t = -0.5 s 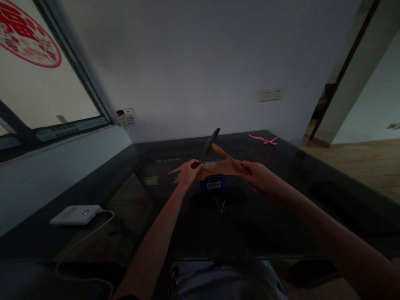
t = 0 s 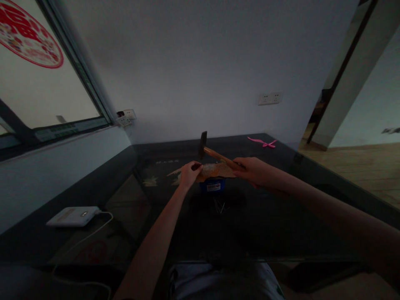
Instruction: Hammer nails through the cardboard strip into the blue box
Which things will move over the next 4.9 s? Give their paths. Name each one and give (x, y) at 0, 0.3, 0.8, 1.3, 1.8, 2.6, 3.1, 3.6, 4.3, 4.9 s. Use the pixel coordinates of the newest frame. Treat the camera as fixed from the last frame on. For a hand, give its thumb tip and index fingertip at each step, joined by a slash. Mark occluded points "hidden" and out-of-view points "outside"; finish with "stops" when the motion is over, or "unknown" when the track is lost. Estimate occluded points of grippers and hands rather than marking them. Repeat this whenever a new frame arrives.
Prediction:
wooden-handled hammer: (225, 160) (224, 158) (226, 164) (226, 163) (227, 160) (226, 159) (225, 161) (224, 162) (247, 164) (246, 167)
left hand: (202, 167)/(201, 167) (202, 167)/(202, 167) (202, 168)/(202, 167) (202, 168)/(202, 167) (202, 168)/(202, 167) (202, 168)/(202, 167) (203, 168)/(202, 167) (203, 168)/(203, 167) (203, 167)/(203, 164) (217, 185)/(221, 182)
right hand: (233, 174)/(233, 174) (232, 172)/(231, 172) (231, 176)/(231, 175) (232, 174)/(231, 174) (234, 173)/(235, 174) (234, 171)/(234, 173) (233, 172)/(234, 174) (231, 174)/(232, 175) (248, 178)/(244, 175) (246, 180)/(246, 180)

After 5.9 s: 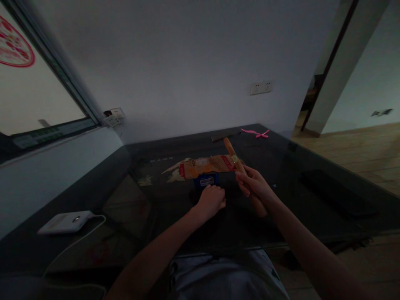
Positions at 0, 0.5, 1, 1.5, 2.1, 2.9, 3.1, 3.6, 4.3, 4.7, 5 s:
wooden-handled hammer: (236, 161) (237, 160) (235, 161) (235, 162) (235, 161) (221, 152) (218, 153) (218, 151) (218, 156) stops
left hand: (224, 200)/(223, 200) (199, 159)/(201, 154) (196, 157)/(195, 155) (196, 159)/(195, 158) (197, 161)/(196, 159) (197, 163)/(197, 162) stops
right hand: (236, 173)/(236, 173) (236, 172)/(236, 171) (235, 174)/(235, 173) (234, 174)/(236, 173) (234, 174)/(235, 173) (226, 168)/(227, 166) (225, 169)/(228, 167) (226, 167)/(227, 167) (226, 169)/(223, 167) stops

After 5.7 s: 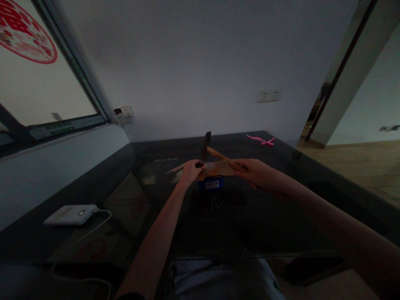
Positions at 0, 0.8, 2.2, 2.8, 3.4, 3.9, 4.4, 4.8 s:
wooden-handled hammer: (227, 160) (239, 168) (238, 172) (237, 174) (227, 158) (225, 161) (228, 157) (237, 162)
right hand: (234, 175)/(230, 170) (241, 183)/(240, 182) (240, 185)/(238, 182) (239, 187)/(237, 184) (233, 173)/(235, 172) (232, 174)/(233, 173) (233, 172)/(234, 171) (241, 177)/(238, 174)

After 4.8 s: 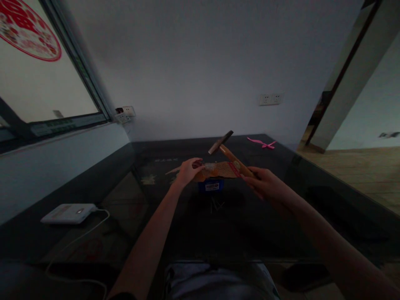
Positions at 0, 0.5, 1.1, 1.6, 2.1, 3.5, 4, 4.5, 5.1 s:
wooden-handled hammer: (238, 164) (256, 167) (251, 171) (251, 171) (251, 170) (247, 174) (239, 160) (228, 161) (230, 163)
small metal nail: hidden hidden hidden hidden (214, 192) (207, 165) stops
left hand: (203, 167)/(203, 161) (217, 192)/(219, 191) (208, 212)/(212, 212) (207, 211)/(208, 211) (211, 194)/(213, 192) (206, 164)/(206, 163) stops
right hand: (242, 180)/(239, 176) (256, 179)/(250, 174) (251, 182)/(249, 180) (251, 182)/(248, 179) (250, 183)/(249, 182) (246, 185)/(244, 183) (239, 175)/(237, 171) (237, 177)/(236, 175) (237, 176)/(236, 175)

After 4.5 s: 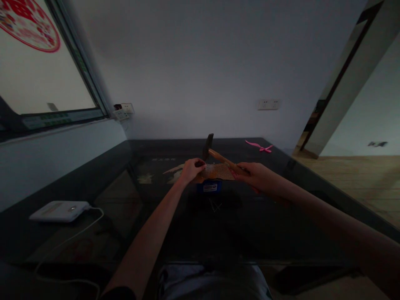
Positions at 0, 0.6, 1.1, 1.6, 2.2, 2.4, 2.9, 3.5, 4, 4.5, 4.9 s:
wooden-handled hammer: (227, 163) (230, 164) (230, 163) (231, 160) (229, 166) (234, 160) (247, 168) (240, 170) (227, 160) stops
right hand: (236, 178)/(236, 177) (237, 178)/(235, 177) (237, 177)/(236, 176) (238, 176)/(237, 174) (236, 180)/(232, 175) (240, 176)/(239, 176) (247, 184)/(245, 181) (242, 184)/(239, 178) (235, 174)/(234, 173) (234, 172)/(233, 173) (234, 171)/(233, 172)

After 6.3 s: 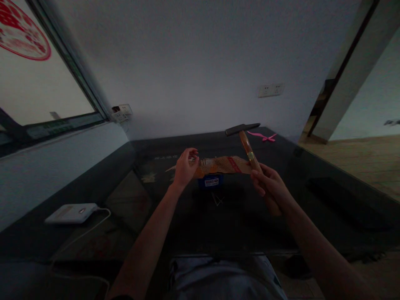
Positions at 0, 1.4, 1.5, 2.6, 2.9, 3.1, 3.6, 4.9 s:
wooden-handled hammer: (252, 157) (250, 164) (249, 163) (244, 166) (244, 166) (241, 166) (233, 152) (229, 160)
left hand: (197, 159)/(197, 153) (221, 198)/(222, 197) (221, 195)/(224, 195) (207, 159)/(207, 158) (207, 160)/(206, 159) (207, 161)/(206, 159) stops
right hand: (251, 173)/(247, 167) (250, 175)/(247, 172) (249, 176)/(248, 175) (244, 179)/(244, 177) (244, 180)/(244, 178) (241, 179)/(242, 178) (238, 168)/(241, 168) (237, 174)/(235, 171)

